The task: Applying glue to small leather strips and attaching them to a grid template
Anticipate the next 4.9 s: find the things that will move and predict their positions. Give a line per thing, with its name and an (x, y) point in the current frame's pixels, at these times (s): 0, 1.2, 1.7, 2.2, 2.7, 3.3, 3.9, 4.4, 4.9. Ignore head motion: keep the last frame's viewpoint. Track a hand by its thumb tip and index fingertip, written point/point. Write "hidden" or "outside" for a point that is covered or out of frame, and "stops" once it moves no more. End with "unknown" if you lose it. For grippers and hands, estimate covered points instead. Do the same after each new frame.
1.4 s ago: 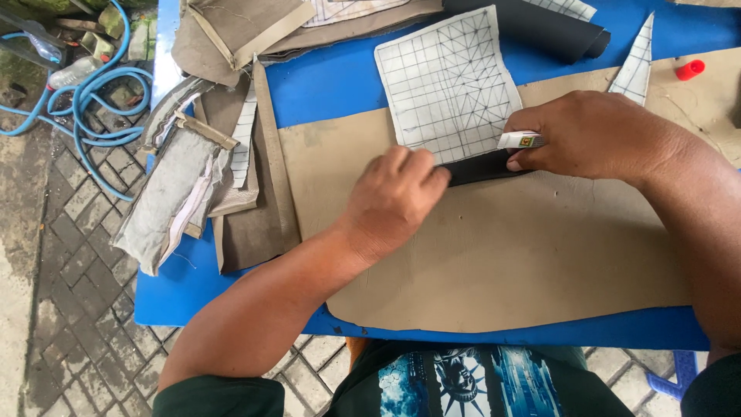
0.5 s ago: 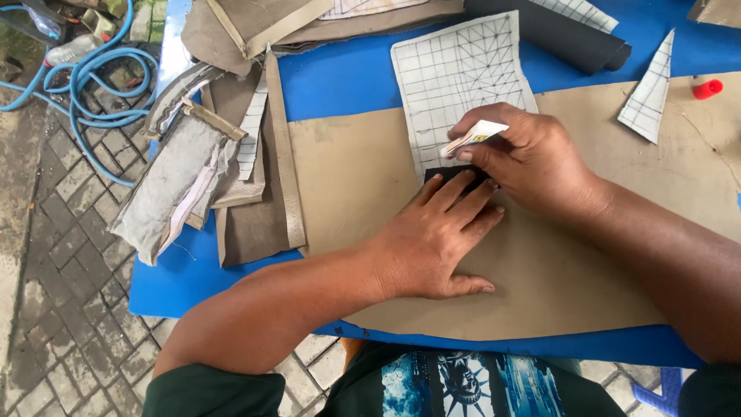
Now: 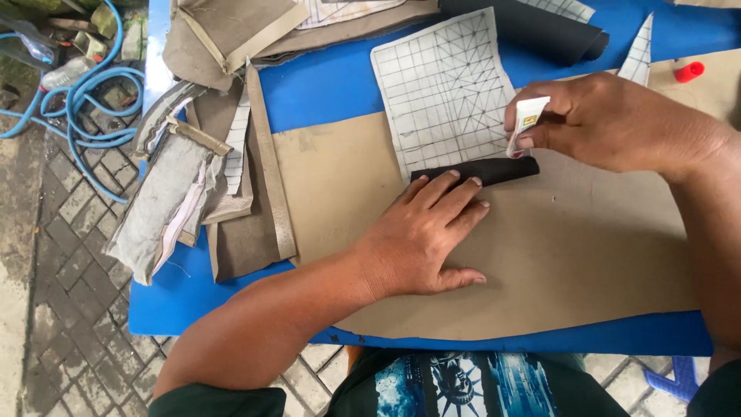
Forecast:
black leather sheet with white grid backing: (449, 104) (451, 104) (444, 128) (439, 123) (440, 127) (444, 117) (442, 114) (450, 151) (436, 133)
small white glue tube: (524, 122) (514, 147) (509, 166) (448, 162) (470, 147) (524, 144) (515, 153) (497, 107) (432, 178)
left hand: (482, 281)/(483, 206) (421, 179)/(435, 169) (484, 275)/(464, 194) (490, 293)/(462, 194) (490, 280)/(477, 193) (441, 190)/(467, 148) (404, 165)/(419, 175) (492, 291)/(467, 200) (496, 293)/(460, 204)
right hand: (520, 138)/(499, 127) (508, 166)/(493, 144) (498, 189)/(485, 171) (442, 174)/(431, 160) (467, 158)/(455, 156) (512, 165)/(495, 159) (510, 163)/(490, 143) (489, 142)/(475, 125) (428, 190)/(413, 175)

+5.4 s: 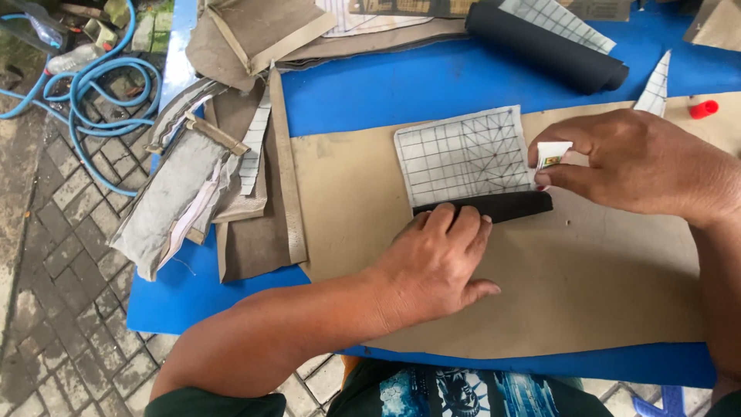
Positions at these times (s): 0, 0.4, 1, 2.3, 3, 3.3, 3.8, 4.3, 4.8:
black leather sheet with white grid backing: (471, 166) (466, 163) (464, 151) (457, 180) (475, 172) (484, 170) (477, 167) (419, 169) (476, 167)
small white glue tube: (549, 159) (539, 181) (526, 174) (496, 163) (532, 187) (530, 145) (543, 111) (441, 132) (555, 119)
left hand: (495, 293)/(484, 219) (442, 218)/(472, 196) (454, 195)/(442, 195) (493, 303)/(474, 210) (464, 230)/(476, 194) (450, 181)/(452, 166) (491, 263)/(476, 187) (487, 266)/(476, 186) (478, 244)/(476, 187)
right hand: (545, 181)/(546, 159) (534, 203)/(515, 189) (532, 176)/(506, 159) (491, 174)/(482, 167) (522, 230)/(504, 191) (521, 170)/(515, 147) (542, 136)/(520, 122) (421, 162)/(422, 139) (542, 136)/(544, 135)

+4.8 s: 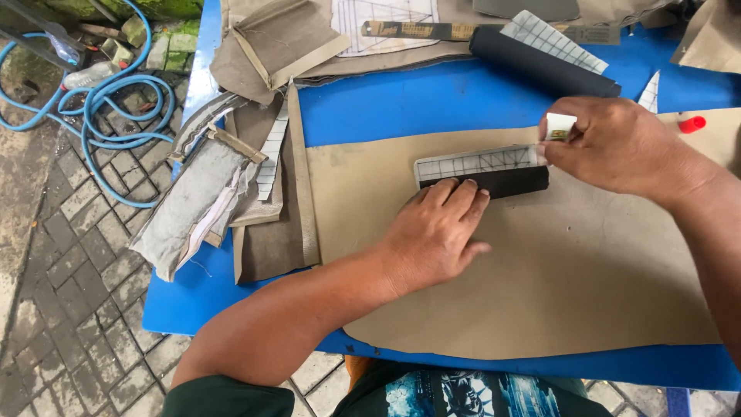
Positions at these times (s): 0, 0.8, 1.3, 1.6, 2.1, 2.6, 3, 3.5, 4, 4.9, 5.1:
black leather sheet with white grid backing: (484, 174) (489, 155) (501, 169) (498, 164) (496, 175) (496, 191) (496, 193) (493, 197) (499, 191) (490, 189) (499, 191)
small white glue tube: (557, 130) (524, 128) (530, 142) (524, 150) (543, 129) (583, 109) (585, 116) (557, 156) (585, 113) (545, 218) (595, 131)
left hand: (486, 247)/(484, 192) (449, 153)/(449, 149) (477, 180)/(468, 154) (494, 212)/(495, 183) (479, 198)/(497, 163) (493, 215)/(515, 164) (495, 226)/(519, 155) (503, 244)/(520, 147) (500, 242)/(518, 146) (489, 258)/(518, 147) (499, 250)/(518, 146)
right hand: (545, 146)/(546, 144) (509, 150)/(511, 129) (515, 169)/(510, 151) (515, 162)/(516, 147) (522, 154)/(520, 133) (558, 104)/(544, 95) (561, 149)/(546, 132) (529, 182)/(527, 165) (550, 130)/(554, 115) (520, 235)/(508, 239) (562, 132)/(547, 143)

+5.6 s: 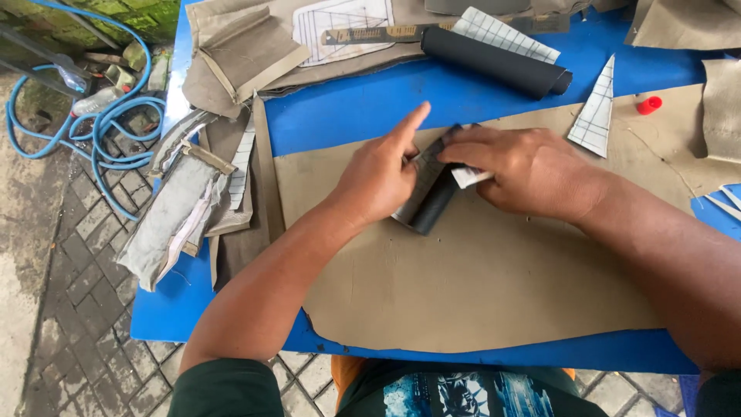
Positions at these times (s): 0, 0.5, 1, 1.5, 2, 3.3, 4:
black leather sheet with white grid backing: (431, 185) (440, 164) (435, 164) (428, 161) (429, 163) (430, 153) (428, 150)
small white glue tube: (470, 176) (468, 219) (480, 260) (447, 200) (426, 239) (495, 183) (487, 191)
left hand: (413, 163)/(426, 104) (398, 106)/(405, 76) (440, 247)/(431, 223) (402, 257)/(419, 252) (401, 251)/(417, 226) (407, 224)/(407, 218) (433, 263)/(446, 220)
right hand: (487, 177)/(443, 157) (484, 232)/(455, 194) (494, 271)/(472, 259) (437, 223)/(413, 196) (411, 260)/(403, 246) (485, 201)/(478, 187) (488, 200)/(480, 193)

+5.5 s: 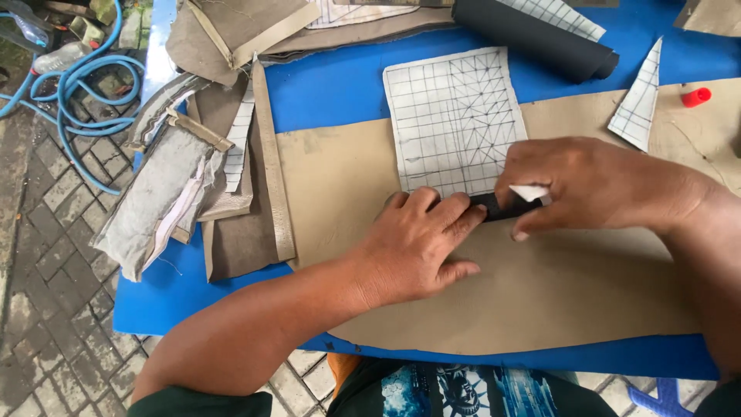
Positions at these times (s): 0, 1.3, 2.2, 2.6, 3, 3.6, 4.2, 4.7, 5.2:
black leather sheet with white grid backing: (455, 133) (459, 127) (465, 138) (472, 156) (472, 155) (471, 142) (472, 143) (460, 144) (465, 145)
small white glue tube: (528, 192) (507, 194) (454, 179) (517, 173) (516, 174) (516, 175) (551, 114) (463, 125) (505, 135)
left hand: (475, 271)/(479, 207) (425, 190)/(439, 195) (486, 317)/(471, 217) (486, 303)/(481, 208) (466, 257)/(480, 210) (434, 171)/(437, 174) (477, 270)/(472, 187) (467, 272)/(457, 183) (474, 270)/(456, 183)
right hand: (513, 235)/(506, 211) (520, 203)/(491, 178) (445, 192)/(434, 172) (497, 189)/(494, 190) (513, 250)/(498, 212) (516, 183)/(508, 168) (525, 128)/(515, 123) (437, 156)/(436, 133) (487, 158)/(493, 153)

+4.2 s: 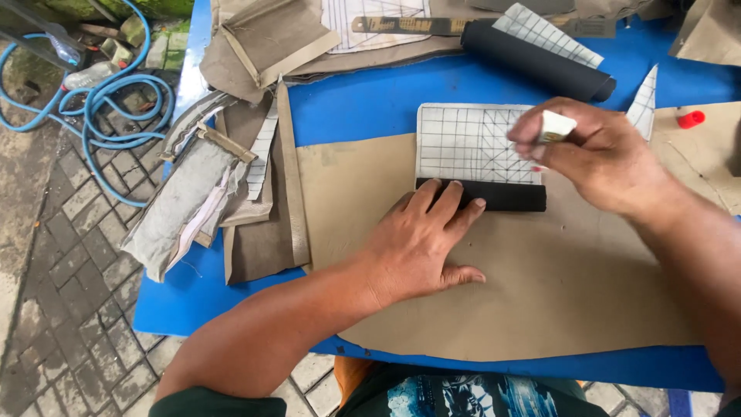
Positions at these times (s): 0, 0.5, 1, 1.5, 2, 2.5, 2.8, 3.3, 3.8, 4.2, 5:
black leather sheet with white grid backing: (479, 159) (468, 160) (473, 160) (479, 154) (480, 142) (472, 187) (470, 190) (435, 191) (474, 183) (478, 182) (429, 175)
small white glue tube: (552, 133) (470, 142) (510, 152) (525, 183) (527, 173) (523, 232) (529, 159) (463, 162) (522, 204) (519, 172) (428, 134)
left hand: (484, 278)/(479, 199) (474, 280)/(465, 196) (481, 278)/(464, 195) (434, 200)/(470, 182) (456, 180)/(442, 170) (488, 289)/(474, 215) (493, 300)/(470, 216) (493, 300)/(471, 212) (471, 247)/(481, 202) (453, 187)/(450, 174) (481, 252)/(462, 185)
right hand: (528, 145)/(519, 140) (446, 170)/(445, 149) (493, 173)/(499, 168) (518, 206)/(507, 185) (513, 187)/(507, 151) (532, 223)/(506, 204) (503, 180)/(492, 168) (446, 182)/(449, 183) (506, 226)/(505, 205) (508, 188)/(501, 175) (419, 153)/(422, 121)

